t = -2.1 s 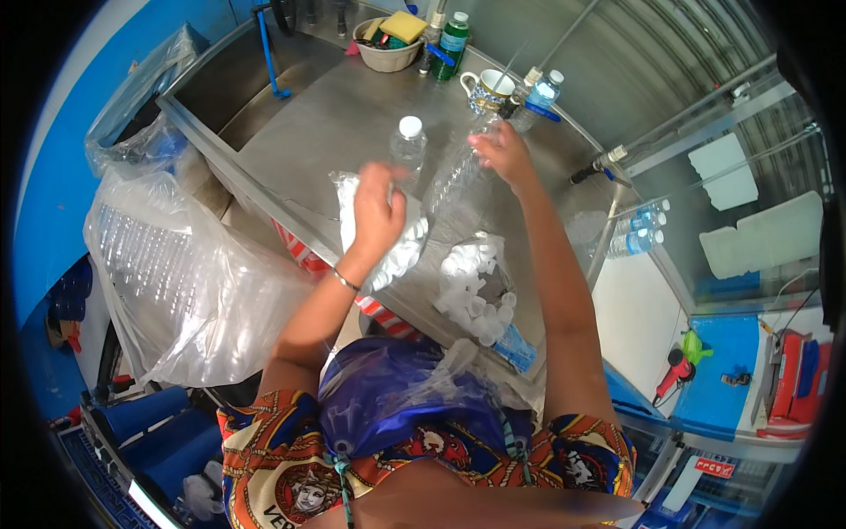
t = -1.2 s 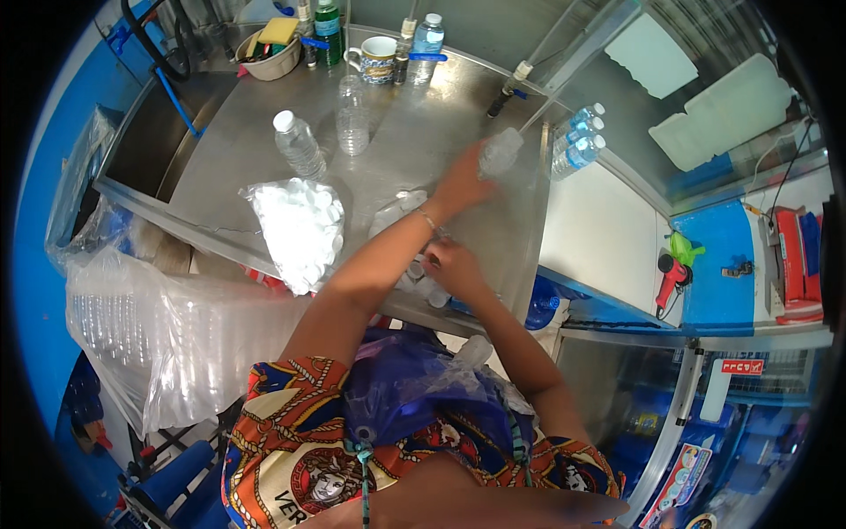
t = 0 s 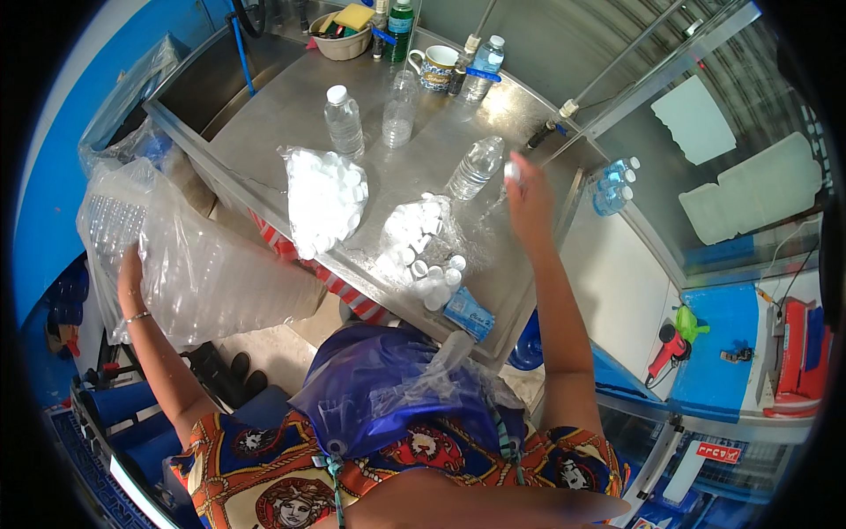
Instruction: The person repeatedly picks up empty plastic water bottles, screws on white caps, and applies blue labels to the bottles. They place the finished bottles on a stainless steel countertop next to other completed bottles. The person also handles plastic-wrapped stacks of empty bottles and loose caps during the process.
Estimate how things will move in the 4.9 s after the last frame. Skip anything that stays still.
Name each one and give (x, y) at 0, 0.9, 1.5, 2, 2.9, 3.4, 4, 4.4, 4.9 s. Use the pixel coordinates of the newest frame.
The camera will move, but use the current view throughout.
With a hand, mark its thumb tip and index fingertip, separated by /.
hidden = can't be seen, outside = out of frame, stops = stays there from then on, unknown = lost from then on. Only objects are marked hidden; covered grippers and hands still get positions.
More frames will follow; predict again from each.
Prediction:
small clear plastic bottle: hidden (477, 241) (518, 183) (506, 198) (514, 187) (519, 182) stops
white bottle cap: (512, 171) (494, 143) (493, 143) (476, 136) stops
left hand: (138, 245)/(135, 238) (485, 216)/(473, 212) (474, 193)/(457, 150) (466, 184)/(445, 153) (464, 186)/(443, 149) (461, 187)/(447, 150) (462, 189)/(446, 151) (459, 189)/(446, 152) (469, 191)/(456, 159)
right hand: (510, 181)/(513, 158) (481, 239)/(480, 206) (492, 196)/(529, 174) (522, 185)/(534, 169) (501, 193)/(537, 170) (564, 134)/(560, 119) (558, 134)/(553, 123) (560, 139)/(559, 122) (492, 196)/(502, 174)

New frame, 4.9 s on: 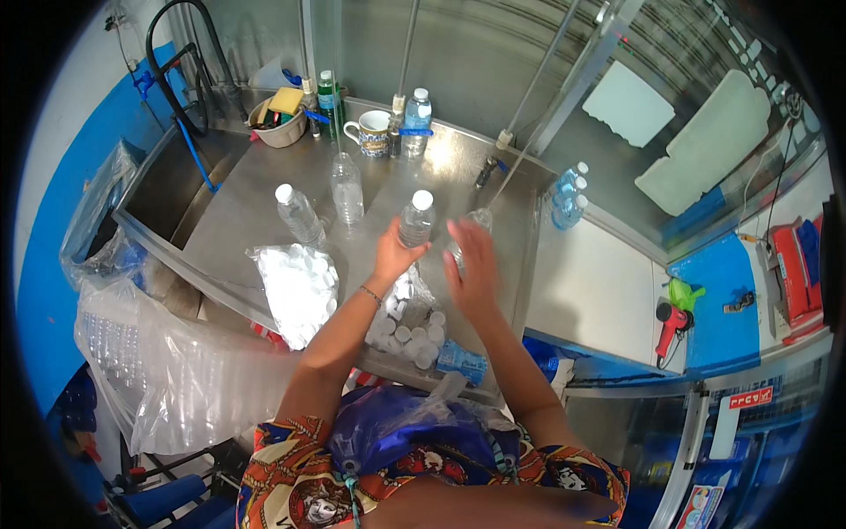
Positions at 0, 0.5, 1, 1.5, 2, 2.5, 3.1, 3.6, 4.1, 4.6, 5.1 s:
small clear plastic bottle: (301, 218) (301, 218) (301, 218) (301, 218) (304, 208) (388, 236) (435, 362) (448, 367) (503, 293) (487, 290) (487, 290)
small clear plastic bottle: (415, 222) (398, 303) (372, 338) (390, 298) (488, 273) (516, 272) stops
white bottle cap: (422, 200) (439, 221) (441, 261) (500, 250) (536, 243) hidden hidden (546, 239) stops
blue sleeve label: hidden hidden hidden hidden hidden hidden hidden hidden hidden (473, 343) (515, 308)
left hand: (430, 248)/(411, 220) (405, 316)/(433, 299) (398, 352)/(427, 335) (399, 327)/(382, 282) (323, 222)/(291, 200) (398, 275)/(382, 233) (439, 362)/(473, 354) (463, 367)/(488, 358) (501, 325)/(491, 276) (481, 310)/(467, 282) (486, 317)/(474, 287)
right hand: (449, 252)/(452, 231) (454, 215)/(430, 203) (449, 248)/(439, 251) (430, 235)/(437, 248) (520, 239)/(537, 235) (517, 243)/(540, 214) (504, 312)/(496, 297) (521, 307)/(510, 301) (522, 309)/(520, 315) (478, 348)/(482, 344) (525, 308)/(530, 301)

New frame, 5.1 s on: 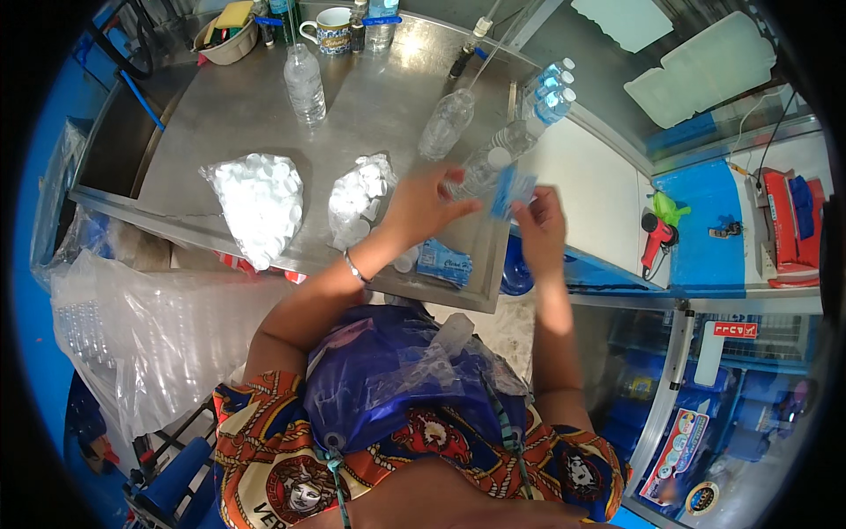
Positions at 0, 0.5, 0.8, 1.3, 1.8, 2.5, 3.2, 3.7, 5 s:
small clear plastic bottle: (478, 176) (475, 175) (477, 174) (477, 174) (473, 176) (528, 174) (546, 155) stops
small clear plastic bottle: (305, 86) (305, 86) (305, 86) (305, 86) (305, 86) (305, 86) (305, 86) (302, 83) (333, 134)
small clear plastic bottle: (518, 136) (518, 136) (518, 136) (518, 136) (521, 138) (563, 123) (551, 129) stops
white bottle cap: (535, 124) (535, 124) (535, 124) (535, 124) (532, 125) (571, 117) stops
white bottle cap: hidden hidden hidden hidden hidden hidden hidden (378, 189) (326, 74)
blue sleeve label: (510, 194) (477, 174) (478, 170) (478, 170) (474, 175) (528, 179) (547, 154) stops
blue sleeve label: hidden hidden (439, 252) (522, 200) (516, 138) (561, 125) (552, 127) stops
left hand: (471, 210)/(455, 178) (475, 199)/(468, 148) (448, 215)/(438, 185) (503, 208)/(493, 193) (469, 205)/(455, 161) (529, 204)/(512, 166) (533, 181)/(523, 155) (319, 90)/(279, 74) (117, 336)/(115, 327)
right hand: (515, 200)/(519, 193) (461, 256)/(458, 247) (446, 265)/(447, 259) (520, 200)/(528, 195) (517, 132)/(526, 119) (547, 127)/(578, 110) (572, 153)/(582, 144) (393, 194)/(384, 192) (319, 69)/(306, 64)

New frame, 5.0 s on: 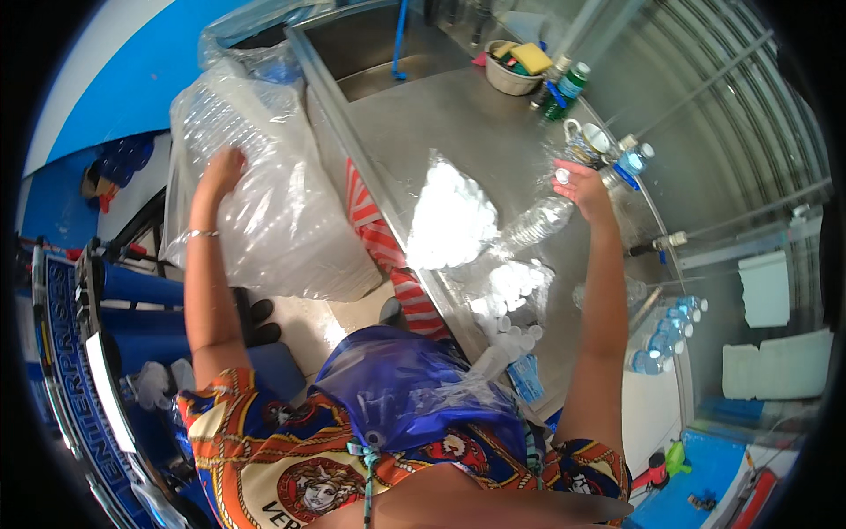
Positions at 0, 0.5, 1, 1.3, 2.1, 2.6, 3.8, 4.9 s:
small clear plastic bottle: (534, 224) (528, 227) (533, 223) (545, 218) (494, 149) stops
small clear plastic bottle: hidden (221, 85) (563, 158) (564, 171) (568, 202) (551, 189) (552, 178) (552, 178)
large clear plastic bottle: hidden hidden hidden hidden hidden hidden (314, 121) (600, 221)
white bottle cap: (562, 175) (556, 204) (562, 205) (565, 208) (508, 122) stops
left hand: (235, 166)/(239, 159) (229, 109)/(215, 74) (549, 143)/(545, 150) (534, 239)/(541, 197) (428, 148)/(441, 125) (230, 170)/(222, 142) (279, 204)/(283, 180) (516, 228)/(538, 210)
right hand: (567, 172)/(559, 157) (547, 210)/(554, 187) (556, 164)/(579, 130) (557, 172)/(578, 143) (574, 189)/(552, 187) (548, 178)/(577, 166) (299, 139)/(316, 136) (592, 222)/(622, 228)

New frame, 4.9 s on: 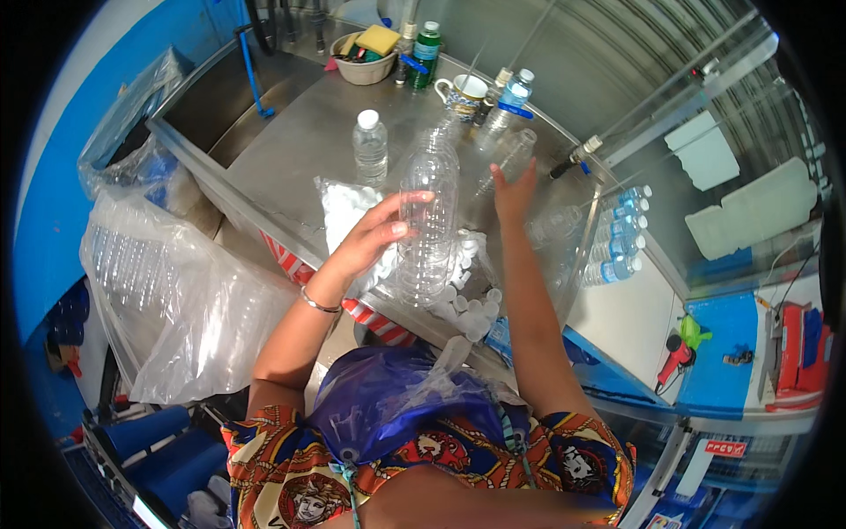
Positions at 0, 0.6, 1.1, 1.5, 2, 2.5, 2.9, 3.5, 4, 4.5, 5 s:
large clear plastic bottle: (427, 218) (481, 186) (498, 179) stops
large clear plastic bottle: hidden hidden hidden hidden hidden (204, 233) (230, 177) (408, 189) (566, 208) stops
large clear plastic bottle: hidden hidden hidden hidden hidden hidden hidden (157, 230) (509, 284) (519, 308) (580, 246)
large clear plastic bottle: hidden hidden hidden hidden hidden hidden hidden (204, 292) (495, 332) (529, 357) (473, 218)
left hand: (408, 228)/(427, 194) (485, 202)/(468, 169) (471, 207)/(471, 163) (137, 282)/(136, 279) (224, 311)/(207, 281) (202, 321)/(207, 298) (206, 310)/(217, 300) (220, 344)/(197, 270) (411, 334)/(441, 290) (452, 347)/(495, 311) (443, 250)/(418, 212)
right hand: (497, 168)/(530, 159) (580, 259)/(602, 248) (598, 250)/(607, 249) (215, 277)/(194, 285) (260, 283)/(236, 280) (216, 261)/(194, 223) (221, 230)/(219, 198) (387, 260)/(383, 199) (560, 248)/(591, 242) (497, 331)/(504, 287) (556, 273)/(585, 268)

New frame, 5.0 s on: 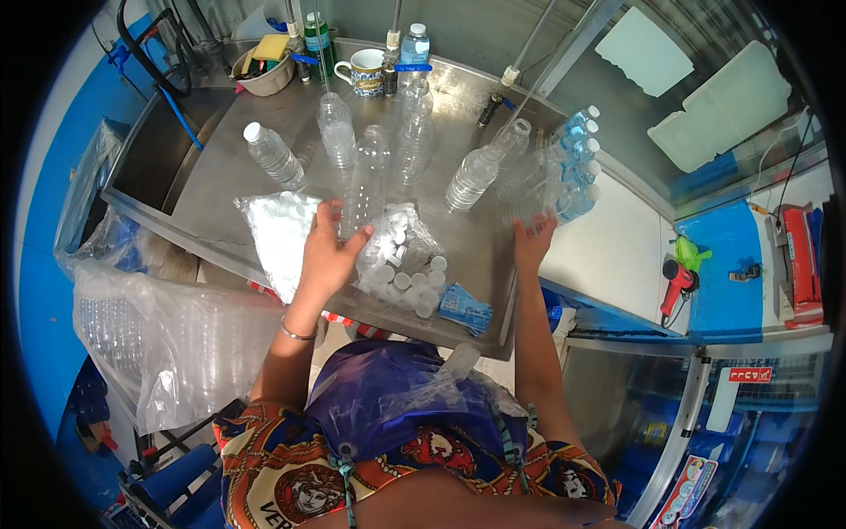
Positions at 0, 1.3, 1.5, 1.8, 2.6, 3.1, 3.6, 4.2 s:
small clear plastic bottle: (274, 157) (274, 157) (277, 151) (342, 157) (400, 279) (378, 160) (373, 169) (373, 169)
large clear plastic bottle: (530, 186) (509, 157) stops
large clear plastic bottle: (365, 188) (425, 131) stops
white bottle cap: (252, 132) (252, 132) (261, 127) (346, 117) (460, 218) (388, 130) (381, 144) (381, 144)
blue sleeve label: hidden hidden hidden hidden hidden hidden (455, 264) (348, 241)
left hand: (367, 229)/(335, 198) (286, 168)/(255, 161) (297, 160)/(271, 150) (355, 190)/(331, 152) (427, 300)/(425, 257) (401, 190)/(368, 155) (418, 222)/(408, 204) (365, 166)/(356, 142)
right hand: (515, 221)/(546, 208) (419, 235)/(414, 222) (369, 198)/(362, 176) (362, 124)/(354, 107) (467, 196)/(470, 210) (454, 258)/(460, 255) (464, 261)/(464, 247) (415, 142)/(426, 137)

